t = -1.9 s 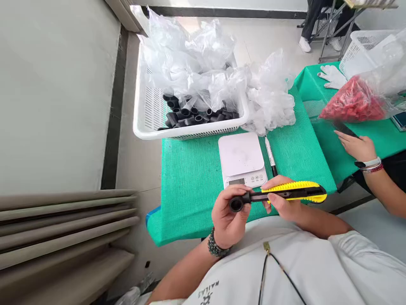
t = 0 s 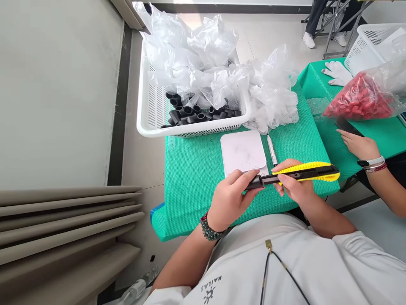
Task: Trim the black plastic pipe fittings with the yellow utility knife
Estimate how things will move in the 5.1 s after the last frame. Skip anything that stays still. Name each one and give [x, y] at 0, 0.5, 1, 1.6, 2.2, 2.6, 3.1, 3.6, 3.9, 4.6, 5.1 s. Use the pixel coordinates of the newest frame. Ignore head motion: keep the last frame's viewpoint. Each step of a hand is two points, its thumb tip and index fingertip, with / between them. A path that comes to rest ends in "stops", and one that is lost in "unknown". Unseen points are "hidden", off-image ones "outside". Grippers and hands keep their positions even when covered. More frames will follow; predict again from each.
black plastic tee pipe fitting: [252, 183] [255, 194] [248, 191] [246, 191] [251, 179] [252, 180] [251, 190] [252, 192] [255, 191] [250, 194] [253, 195]
yellow utility knife: [301, 174] [299, 175] [295, 180] [295, 176] [305, 179] [299, 180] [299, 179] [300, 178] [299, 177] [299, 183] [303, 183]
left hand: [261, 187]/[261, 172] [252, 184]/[264, 193] [257, 194]/[257, 180] [257, 195]/[254, 184] [251, 178]/[252, 169] [251, 180]/[251, 171] [260, 198]/[257, 184] [265, 200]/[257, 174] [259, 195]/[258, 183] [263, 204]/[256, 183] [263, 200]/[263, 184]
right hand: [276, 175]/[272, 173] [272, 182]/[268, 181] [270, 183]/[267, 181] [274, 177]/[272, 175] [279, 175]/[276, 173] [270, 179]/[267, 175] [271, 183]/[267, 182] [274, 183]/[269, 181] [275, 182]/[270, 179] [273, 187]/[267, 183] [276, 186]/[271, 182]

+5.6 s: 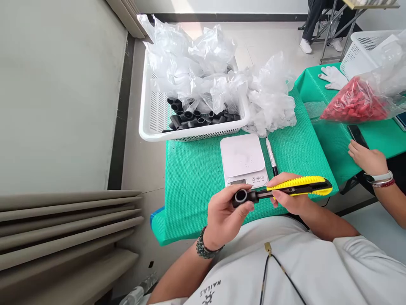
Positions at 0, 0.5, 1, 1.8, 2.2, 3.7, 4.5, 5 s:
black plastic tee pipe fitting: [244, 197] [252, 196] [248, 200] [252, 197] [241, 193] [251, 195] [248, 190] [253, 194]
yellow utility knife: [295, 187] [293, 179] [294, 181] [292, 178] [299, 178] [292, 180] [292, 184] [288, 176]
left hand: [252, 199]/[251, 187] [258, 197]/[256, 187] [253, 205]/[255, 191] [258, 199]/[257, 189] [251, 197]/[251, 182] [246, 196]/[261, 180] [256, 205]/[239, 162] [246, 192]/[260, 185]
right hand: [271, 191]/[266, 190] [270, 183]/[267, 182] [269, 186]/[265, 185] [269, 184]/[265, 183] [281, 177]/[277, 174] [272, 185]/[267, 182] [268, 185]/[265, 182] [268, 180]/[265, 179]

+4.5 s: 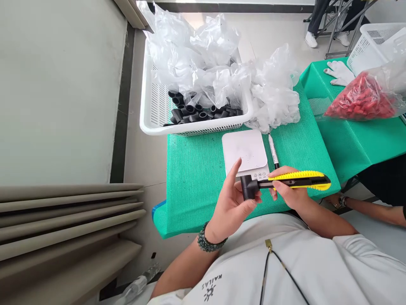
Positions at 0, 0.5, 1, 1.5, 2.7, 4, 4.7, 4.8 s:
black plastic tee pipe fitting: [249, 186] [254, 191] [250, 185] [252, 188] [248, 183] [232, 157] [232, 167] [232, 167]
yellow utility knife: [295, 181] [290, 173] [291, 177] [288, 172] [291, 183] [274, 153] [254, 196] [253, 197]
left hand: [258, 201]/[241, 158] [248, 189]/[262, 181] [249, 187]/[245, 162] [246, 186]/[256, 176] [250, 181]/[253, 177] [246, 162]/[233, 152] [246, 160]/[239, 160] [246, 159]/[238, 159]
right hand: [270, 182]/[266, 179] [270, 177]/[267, 176] [268, 179]/[265, 177] [269, 175]/[267, 175] [267, 182]/[263, 180] [250, 150]/[248, 151] [230, 177]/[229, 175] [232, 176]/[229, 174]

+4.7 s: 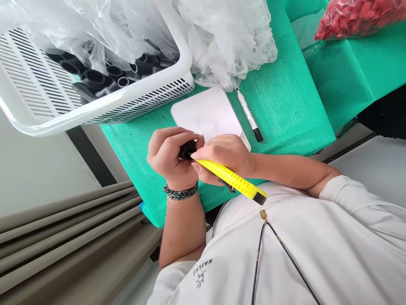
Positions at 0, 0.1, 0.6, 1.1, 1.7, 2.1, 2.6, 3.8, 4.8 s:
black plastic tee pipe fitting: [187, 151] [187, 150] [186, 149] [188, 146] [177, 136] [153, 130] [200, 130] [190, 133] [190, 139]
yellow utility knife: [230, 178] [229, 179] [238, 159] [244, 105] [236, 101] [245, 86] hidden [237, 105] [234, 99]
left hand: [204, 137]/[197, 138] [203, 135]/[197, 136] [207, 150]/[199, 135] [167, 137]/[192, 126] [184, 138]/[190, 121] [143, 129]/[167, 120] [201, 138]/[195, 130] [203, 134]/[195, 125] [205, 138]/[196, 128]
right hand: [189, 165]/[188, 161] [190, 164]/[188, 161] [194, 153]/[193, 148] [196, 116]/[210, 120] [192, 112]/[210, 111] [220, 66]/[225, 88] unknown

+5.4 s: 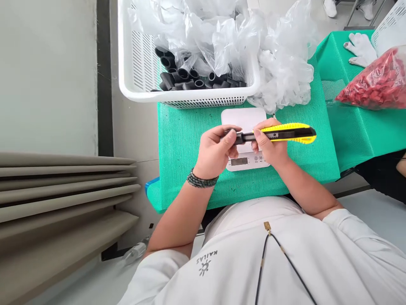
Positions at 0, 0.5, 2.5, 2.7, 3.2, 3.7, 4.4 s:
black plastic tee pipe fitting: [233, 137] [217, 130] hidden hidden hidden hidden hidden
yellow utility knife: [281, 134] [353, 169] [304, 142] stops
left hand: [239, 132]/[240, 132] [213, 119]/[227, 124] unknown
right hand: [254, 130]/[255, 133] [315, 151]/[311, 141] unknown

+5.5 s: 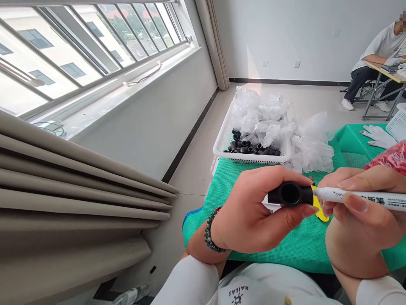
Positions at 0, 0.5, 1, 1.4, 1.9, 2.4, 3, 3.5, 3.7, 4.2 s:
black plastic tee pipe fitting: [290, 194] [287, 189] [285, 166] [295, 172] [300, 178] [305, 189] [291, 160] [286, 151] [284, 151] [294, 160]
white whiteboard marker: hidden hidden [384, 186] [388, 176] [405, 166] outside outside outside outside outside
left hand: [327, 216]/[315, 194] [330, 213]/[313, 190] [288, 164]/[295, 153] [305, 175]/[306, 160] [322, 189]/[321, 171] [326, 196]/[324, 180] [315, 172]/[305, 155] [296, 157]/[294, 148] [291, 156]/[293, 148] [311, 173]/[305, 157]

